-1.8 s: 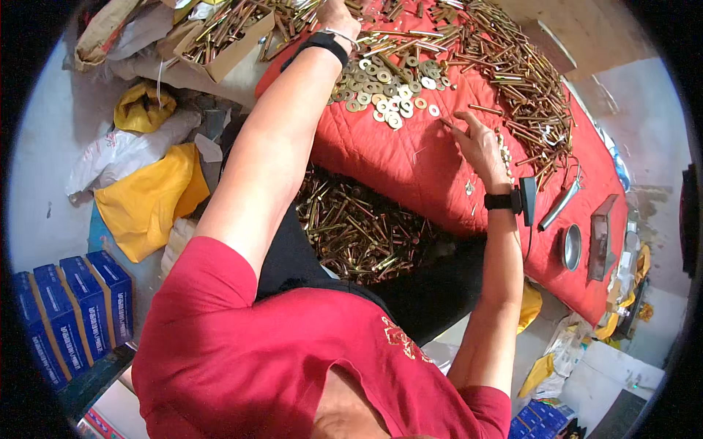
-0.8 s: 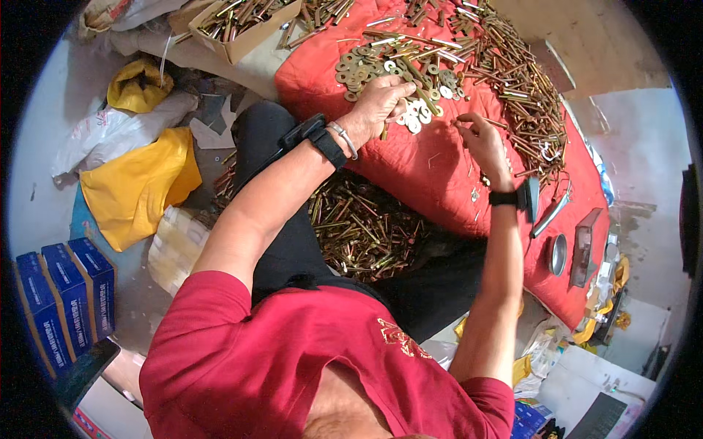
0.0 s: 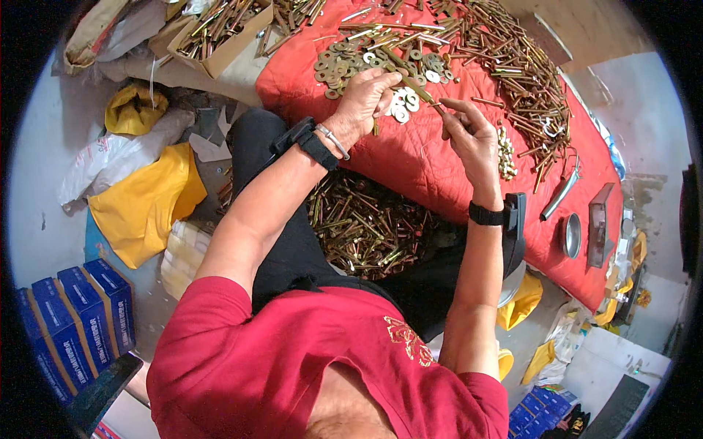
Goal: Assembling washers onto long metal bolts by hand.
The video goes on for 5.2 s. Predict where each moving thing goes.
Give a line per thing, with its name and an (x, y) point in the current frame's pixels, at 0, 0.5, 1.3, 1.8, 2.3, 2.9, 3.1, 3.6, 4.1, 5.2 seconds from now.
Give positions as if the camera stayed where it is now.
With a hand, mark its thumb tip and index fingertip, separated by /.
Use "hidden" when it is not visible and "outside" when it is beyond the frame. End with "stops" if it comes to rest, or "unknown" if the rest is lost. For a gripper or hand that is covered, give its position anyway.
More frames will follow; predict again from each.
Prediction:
long brass-colored bolt: (435, 105) (416, 115) (407, 104) (411, 116) (412, 119) (406, 122) (406, 121) (407, 127) (398, 187) hidden
long brass-colored sleeve tube: (417, 90) (414, 115) (407, 104) (406, 118) (407, 120) (403, 122) (402, 122) (404, 127) (396, 185) hidden
long brass-colored sleeve tube: (375, 126) (391, 151) (373, 137) (369, 148) hidden hidden hidden hidden hidden (379, 91)
long brass-colored bolt: (488, 103) (488, 103) (488, 103) (488, 103) (488, 103) (488, 103) (488, 103) (488, 103) (483, 100) (435, 97)
left hand: (398, 74)/(400, 82) (413, 103)/(415, 111) (413, 94)/(418, 103) (418, 108)/(419, 118) (418, 113)/(417, 121) (418, 112)/(419, 119) (418, 115)/(416, 122) (420, 119)/(419, 125) (434, 151)/(439, 145) (379, 67)/(391, 60)
right hand: (445, 116)/(442, 102) (443, 80)/(439, 73) (454, 90)/(451, 80) (449, 107)/(445, 101) (445, 104)/(450, 80) (444, 106)/(455, 77) (441, 107)/(454, 77) (445, 115)/(453, 88) (486, 99)/(487, 90) (448, 102)/(441, 94)

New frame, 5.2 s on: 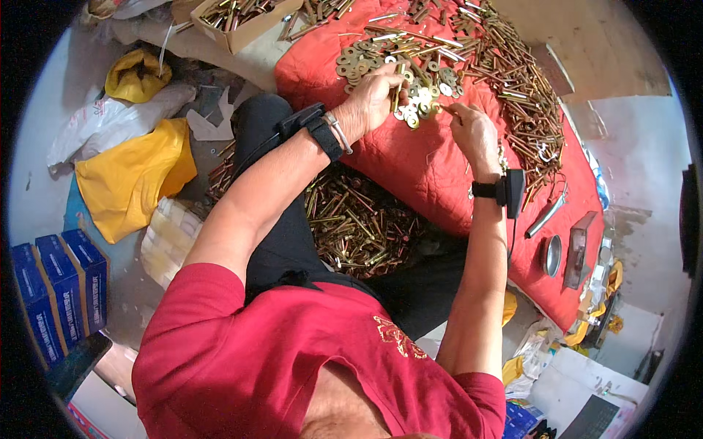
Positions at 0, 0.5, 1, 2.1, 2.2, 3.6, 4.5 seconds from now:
long brass-colored sleeve tube: (397, 95) (412, 89) (417, 110) (409, 104) (410, 104) (415, 127) (424, 120)
long brass-colored bolt: (447, 110) (433, 100) (442, 110) (421, 101) (421, 103) (424, 126) (432, 121)
left hand: (401, 73)/(413, 68) (410, 76)/(418, 70) (428, 103)/(432, 108) (413, 80)/(426, 94) (416, 86)/(426, 97) (430, 118)/(429, 127) (434, 118)/(432, 125)
right hand: (458, 116)/(452, 108) (443, 104)/(437, 95) (456, 121)/(455, 109) (489, 131)/(493, 129) (487, 132)/(491, 128) (455, 127)/(456, 122) (460, 113)/(474, 91)

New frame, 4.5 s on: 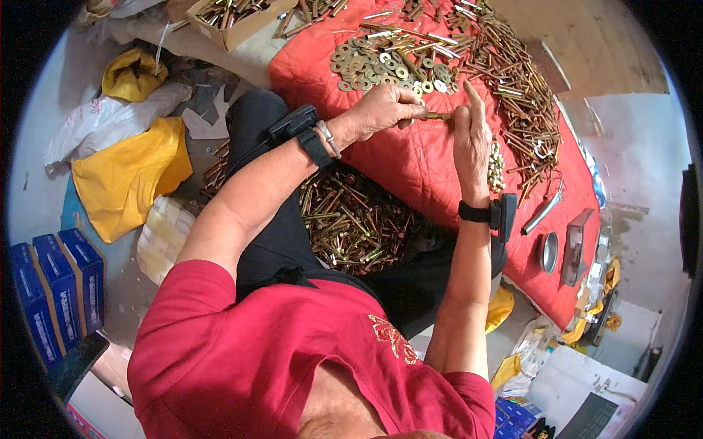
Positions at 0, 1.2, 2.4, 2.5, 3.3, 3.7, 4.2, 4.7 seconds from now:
long brass-colored bolt: hidden hidden (453, 120) (447, 117) (440, 118) (450, 119) (433, 111) (415, 123)
long brass-colored sleeve tube: hidden hidden (406, 80) (401, 80) (401, 90) (409, 93) (413, 97) (413, 122)
left hand: (426, 113)/(423, 120) (424, 114)/(421, 121) (403, 68)/(404, 65) (399, 73)/(401, 70) (402, 84)/(403, 82) (404, 87)/(403, 79) (411, 91)/(410, 84) (413, 99)/(418, 101)
right hand: (452, 108)/(465, 85) (442, 119)/(453, 93) (454, 120)/(457, 117) (449, 123)/(451, 119) (436, 117)/(436, 113) (449, 123)/(449, 117) (438, 121)/(437, 108) (444, 82)/(447, 83)

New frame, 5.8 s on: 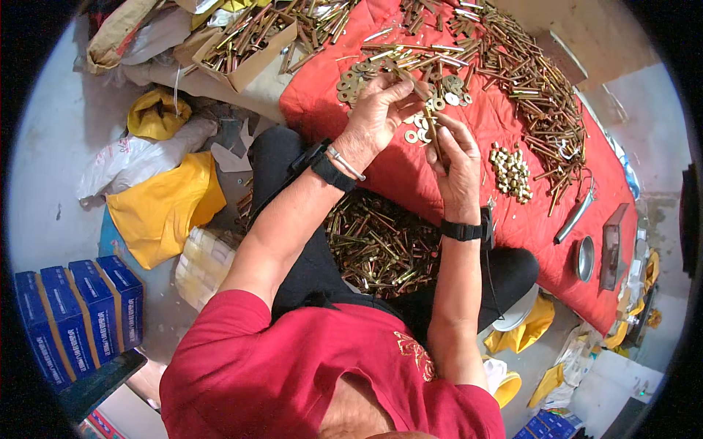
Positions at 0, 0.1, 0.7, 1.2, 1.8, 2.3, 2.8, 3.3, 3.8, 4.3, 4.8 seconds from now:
long brass-colored bolt: (433, 130) (437, 129) (421, 125) (411, 122) (435, 133) (437, 137) (436, 134) (433, 137) (428, 141) (427, 136) hidden
long brass-colored sleeve tube: (433, 130) (437, 129) (420, 127) (408, 125) (429, 134) (430, 138) (430, 135) (426, 138) (421, 142) (420, 138) hidden
short metal expansion sleeve: (418, 90) (422, 93) (422, 100) (423, 105) (448, 129) (449, 136) (448, 132) (445, 136) (442, 138) (440, 133) hidden
left hand: (407, 80)/(409, 79) (407, 81)/(411, 77) (428, 115)/(433, 114) (420, 108)/(430, 114) (437, 131)/(437, 134) (440, 134)/(441, 139) (435, 133)/(438, 137) (439, 133)/(440, 142) (441, 134)/(442, 143) (431, 129)/(433, 138) (402, 65)/(397, 57)
right hand: (444, 129)/(436, 115) (449, 128)/(442, 114) (438, 94)/(451, 76) (495, 139)/(499, 135) (463, 131)/(465, 123) (462, 129)/(463, 134) (468, 123)/(478, 95) (462, 125)/(470, 98) (455, 128)/(462, 104) (461, 120)/(464, 100) (459, 69)/(459, 64)

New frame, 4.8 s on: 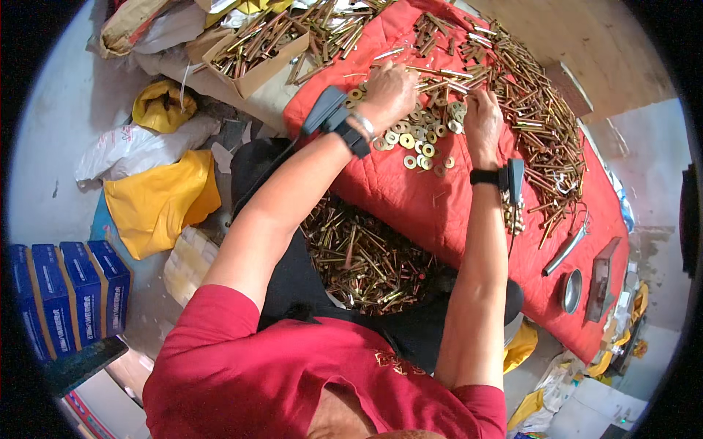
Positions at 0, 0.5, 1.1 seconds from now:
bunch of brass-colored sleeve tubes: (423, 75) (428, 76) (400, 83)
right hand: (471, 99)/(471, 94) (487, 128)/(485, 115) (486, 108)/(492, 110)

